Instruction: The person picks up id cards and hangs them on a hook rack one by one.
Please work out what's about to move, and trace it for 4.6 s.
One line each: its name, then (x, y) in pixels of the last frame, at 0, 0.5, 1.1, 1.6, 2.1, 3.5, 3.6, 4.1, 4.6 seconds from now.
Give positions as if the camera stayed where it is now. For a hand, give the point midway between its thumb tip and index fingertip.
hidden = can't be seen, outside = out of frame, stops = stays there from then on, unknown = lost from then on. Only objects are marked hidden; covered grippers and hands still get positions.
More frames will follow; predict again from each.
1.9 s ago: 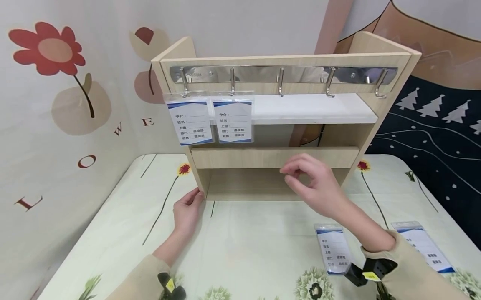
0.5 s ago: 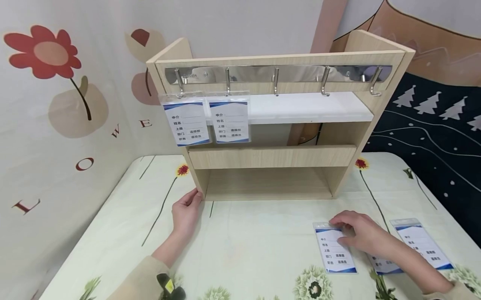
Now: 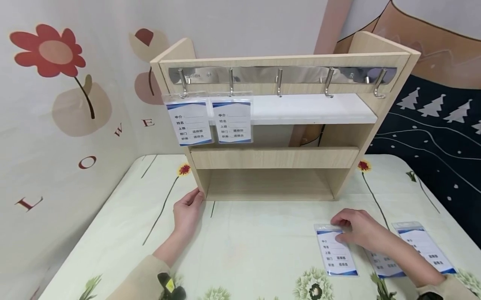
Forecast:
blue and white ID card in clear sleeve: (335, 250) (336, 250) (335, 252) (334, 251) (334, 247) (318, 233) (316, 228) (309, 219) (304, 207)
right hand: (327, 233) (327, 233) (328, 236) (326, 233) (327, 223) (317, 210) (316, 207) (310, 200) (303, 190)

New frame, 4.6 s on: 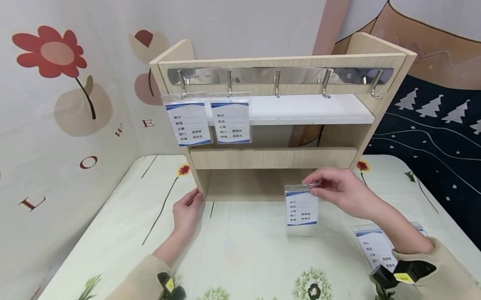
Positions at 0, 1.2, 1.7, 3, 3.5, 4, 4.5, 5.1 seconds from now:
blue and white ID card in clear sleeve: (301, 206) (282, 156) (283, 145) (272, 120) (270, 121) (270, 123) stops
right hand: (302, 189) (287, 140) (289, 128) (280, 97) stops

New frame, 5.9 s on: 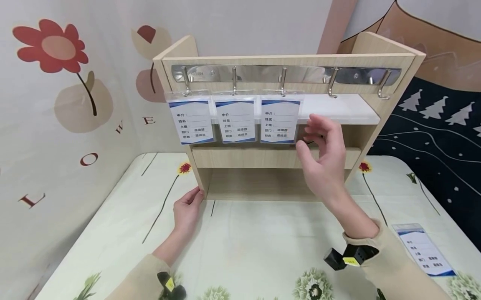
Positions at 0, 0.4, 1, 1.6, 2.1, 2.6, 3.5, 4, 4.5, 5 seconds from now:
right hand: (299, 130) (305, 162) (314, 196) (331, 211) (338, 219) (349, 220) (364, 232) (368, 233) stops

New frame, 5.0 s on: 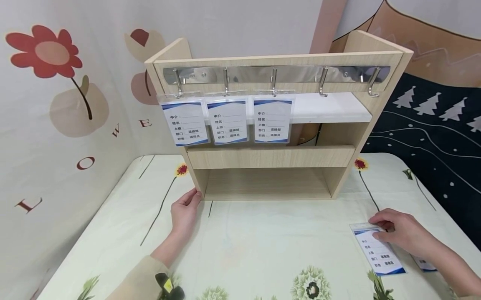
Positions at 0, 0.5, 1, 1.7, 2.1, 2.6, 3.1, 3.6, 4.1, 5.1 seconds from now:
blue and white ID card in clear sleeve: (377, 249) (378, 250) (377, 250) (377, 249) (377, 250) (377, 250) (372, 256) (368, 252) (364, 245) (355, 226)
right hand: (366, 228) (365, 229) (365, 227) (365, 227) (364, 227) (365, 226) (361, 229) (358, 226) (357, 221) (354, 201)

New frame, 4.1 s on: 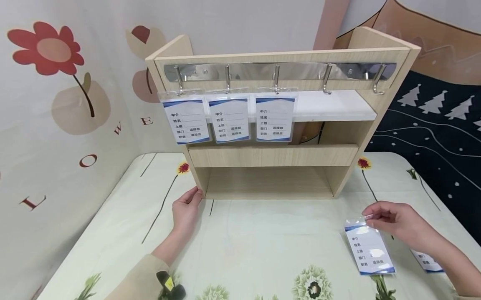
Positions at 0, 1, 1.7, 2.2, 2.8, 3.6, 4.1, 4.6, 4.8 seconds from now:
blue and white ID card in clear sleeve: (368, 247) (359, 227) (350, 204) (346, 187) (332, 145) (322, 125) stops
right hand: (360, 221) (357, 201) (356, 180) (355, 163) (350, 120) (338, 94) (334, 96) stops

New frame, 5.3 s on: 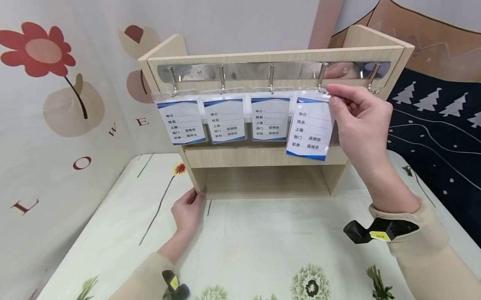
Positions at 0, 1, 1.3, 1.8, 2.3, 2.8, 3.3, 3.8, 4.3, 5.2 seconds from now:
right hand: (325, 91) (331, 102) (340, 110) (342, 133) (353, 162) (357, 195) (369, 201) (365, 211) (360, 217) (363, 216)

